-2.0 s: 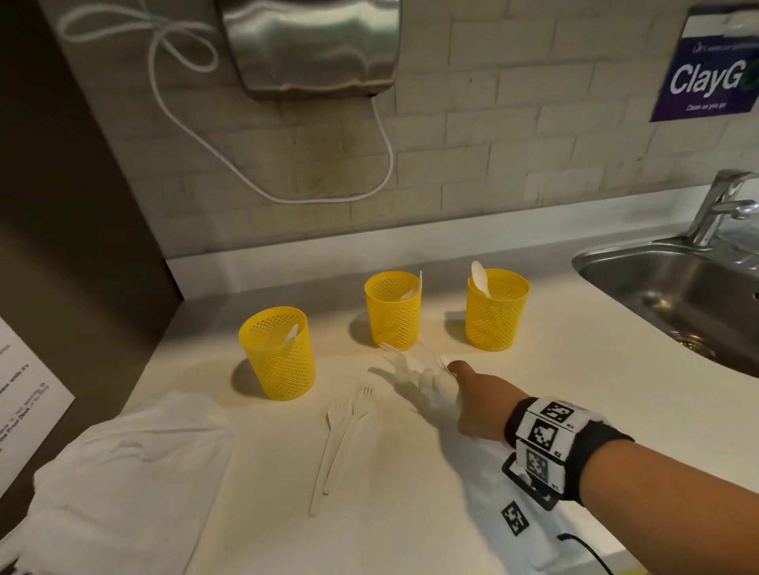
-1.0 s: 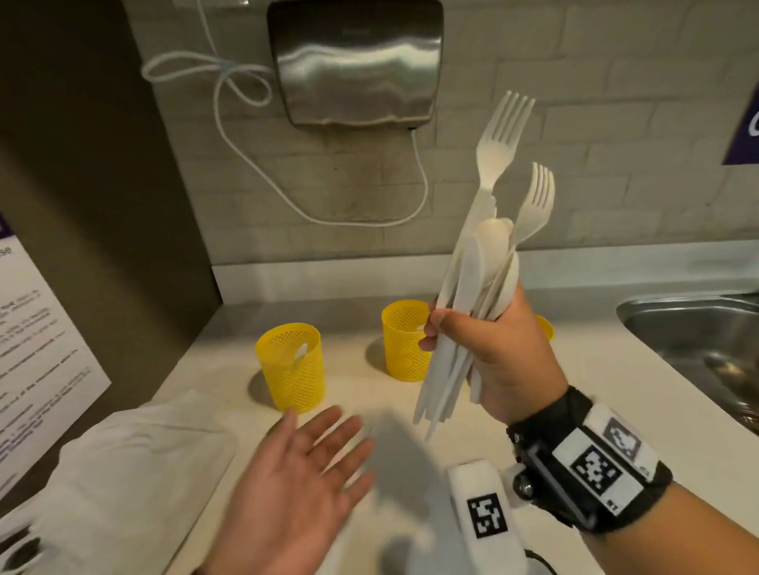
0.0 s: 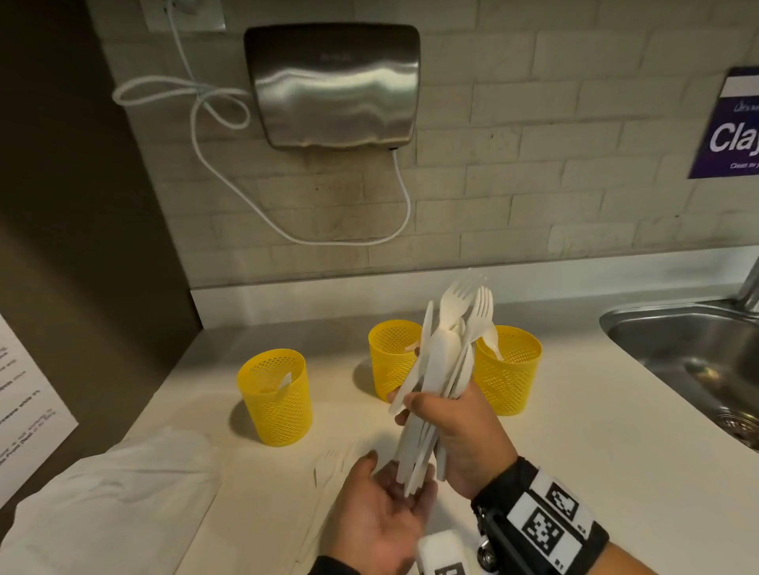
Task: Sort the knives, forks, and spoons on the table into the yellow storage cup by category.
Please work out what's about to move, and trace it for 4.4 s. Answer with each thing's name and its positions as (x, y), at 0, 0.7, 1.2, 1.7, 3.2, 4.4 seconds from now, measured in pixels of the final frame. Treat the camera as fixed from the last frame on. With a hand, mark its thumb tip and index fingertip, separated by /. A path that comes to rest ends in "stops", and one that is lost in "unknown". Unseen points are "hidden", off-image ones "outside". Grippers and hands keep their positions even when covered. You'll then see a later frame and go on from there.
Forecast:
bunch of white plastic cutlery: (440, 382) (441, 421) (452, 434) (445, 415) (432, 406) (411, 428)
white plastic fork: hidden hidden hidden (410, 379) (388, 333) (388, 333)
white plastic knife: hidden hidden hidden hidden (361, 372) (380, 417)
left hand: (386, 447)/(422, 457) (398, 450)/(436, 456) (426, 454)/(455, 456) (415, 388)/(418, 384) (351, 353)/(355, 349) (387, 394)/(399, 378)
right hand: (406, 405)/(402, 370) (403, 453)/(404, 417) (412, 470)/(405, 443) (423, 448)/(404, 428) (401, 417)/(397, 413) (387, 456)/(378, 409)

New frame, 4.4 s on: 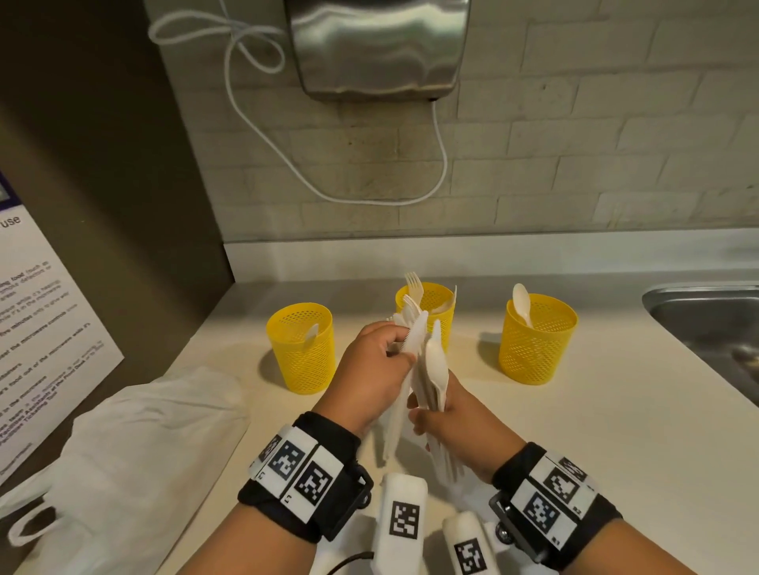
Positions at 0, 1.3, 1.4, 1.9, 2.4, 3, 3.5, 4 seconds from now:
bunch of white plastic cutlery: (434, 385) (469, 372) (470, 371) (466, 380) (469, 381) (585, 394) (519, 385) (523, 383)
white plastic knife: (403, 373) (307, 294) stops
white plastic knife: (407, 368) (330, 301) stops
white plastic spoon: hidden hidden hidden hidden (431, 363) (526, 298) stops
white plastic fork: hidden hidden hidden hidden hidden hidden (487, 357) (401, 241)
left hand: (413, 350)/(425, 336) (286, 284)/(273, 255) (257, 294)/(234, 259) (307, 326)/(301, 307) (440, 362)/(440, 326) (528, 298)/(526, 263) (496, 354)/(506, 353) (400, 232)/(399, 229)
right hand: (409, 410)/(403, 365) (441, 387)/(434, 375) (439, 386)/(429, 377) (441, 393)/(426, 382) (439, 400)/(424, 380) (547, 402)/(546, 381) (485, 389)/(471, 376) (489, 382)/(485, 372)

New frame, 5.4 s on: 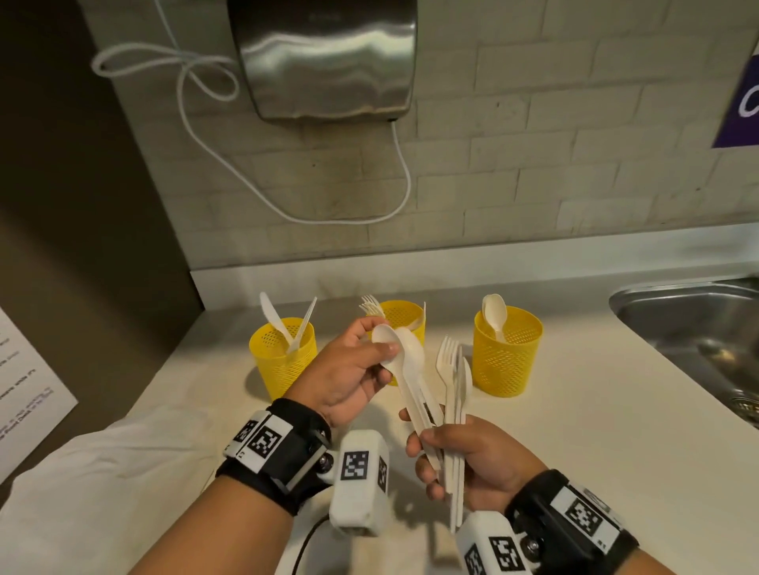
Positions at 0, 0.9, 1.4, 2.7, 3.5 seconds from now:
bunch of white plastic cutlery: (451, 427) (607, 405) (619, 410) (438, 400) (494, 405)
pair of white plastic spoons: (409, 379) (498, 279) (486, 288) (509, 319) (509, 319)
white plastic knife: (459, 427) (580, 365) (589, 374) (272, 318) (268, 317)
white plastic fork: hidden (618, 417) (630, 425) (434, 380) (362, 264)
left hand: (396, 346)/(390, 324) (479, 244)/(479, 226) (460, 259)/(471, 251) (261, 309)/(251, 279) (349, 237)/(345, 211)
right hand: (419, 440)/(396, 423) (595, 414)/(555, 393) (605, 417)/(564, 396) (419, 384)/(411, 375) (471, 375)/(460, 372)

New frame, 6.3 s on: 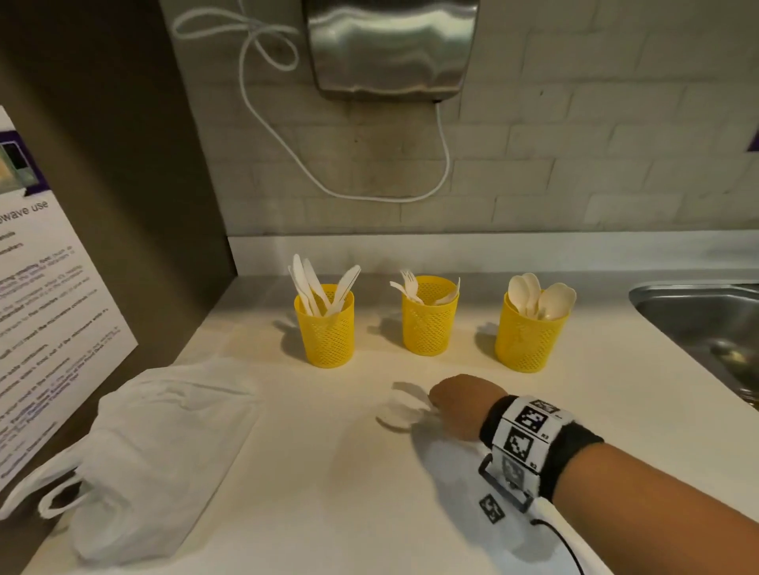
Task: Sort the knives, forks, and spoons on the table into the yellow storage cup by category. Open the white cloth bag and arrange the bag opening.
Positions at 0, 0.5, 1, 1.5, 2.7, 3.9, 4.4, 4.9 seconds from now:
white cloth bag: (160, 456) (160, 456) (160, 456) hidden hidden (467, 372) (478, 382) (478, 376)

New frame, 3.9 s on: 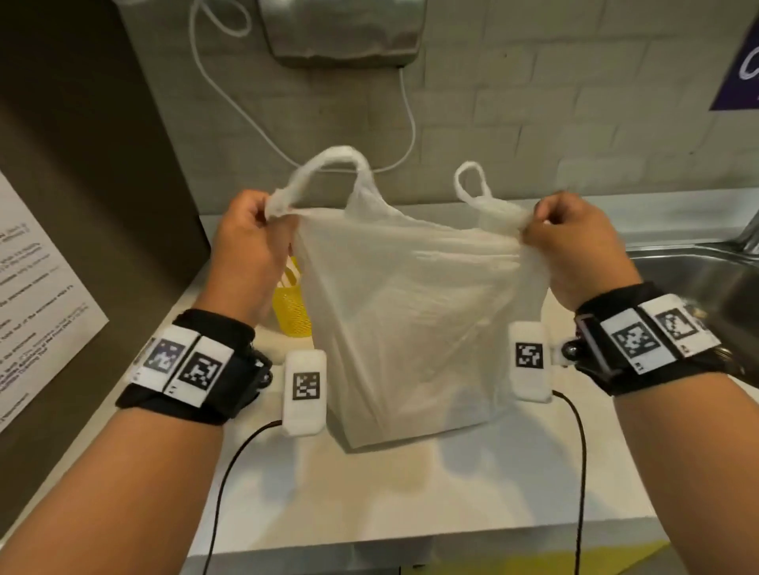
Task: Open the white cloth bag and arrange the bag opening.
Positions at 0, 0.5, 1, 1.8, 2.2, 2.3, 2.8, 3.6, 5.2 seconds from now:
white cloth bag: (415, 326) (414, 330) (421, 327) (417, 351) (422, 371) (417, 378) (393, 368) (396, 377) (388, 399)
left hand: (295, 210)/(292, 210) (208, 124)/(239, 153) (217, 264)/(291, 251) (259, 301)/(257, 262) (315, 417)/(327, 367) (311, 412)/(311, 405) (273, 286)/(279, 289) (283, 378)/(289, 369) (282, 346)/(322, 371)
right hand: (522, 235)/(526, 224) (504, 260)/(494, 229) (597, 215)/(549, 203) (552, 239)/(553, 243) (532, 261)/(527, 256) (540, 249)/(550, 255) (476, 263)/(457, 290) (498, 328)/(487, 306) (501, 316)/(463, 334)

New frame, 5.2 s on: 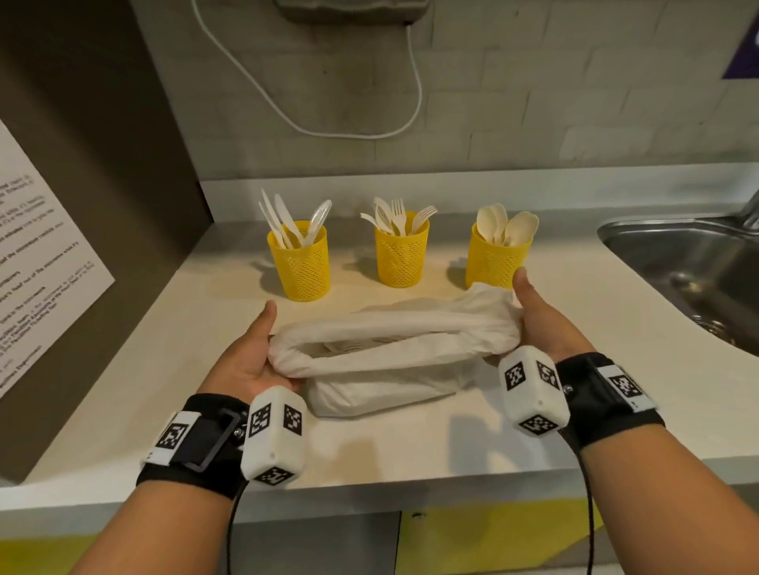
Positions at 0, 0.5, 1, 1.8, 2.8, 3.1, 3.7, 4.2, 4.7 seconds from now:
white cloth bag: (394, 356) (395, 350) (395, 357) (388, 351) (382, 353) (381, 347) (382, 353) (376, 354) (382, 366)
left hand: (289, 304)/(328, 329) (282, 320)/(289, 318) (283, 316)/(303, 321) (274, 332)/(280, 329) (272, 320)/(277, 320) (280, 345)/(272, 329) (293, 320)/(299, 342) (311, 350)/(318, 330) (290, 354)/(310, 331)
right hand: (506, 276)/(468, 294) (498, 303)/(495, 280) (513, 294)/(490, 309) (502, 319)/(482, 301) (489, 320)/(476, 311) (483, 320)/(485, 304) (464, 322)/(467, 304) (450, 346)/(449, 300) (455, 343)/(421, 330)

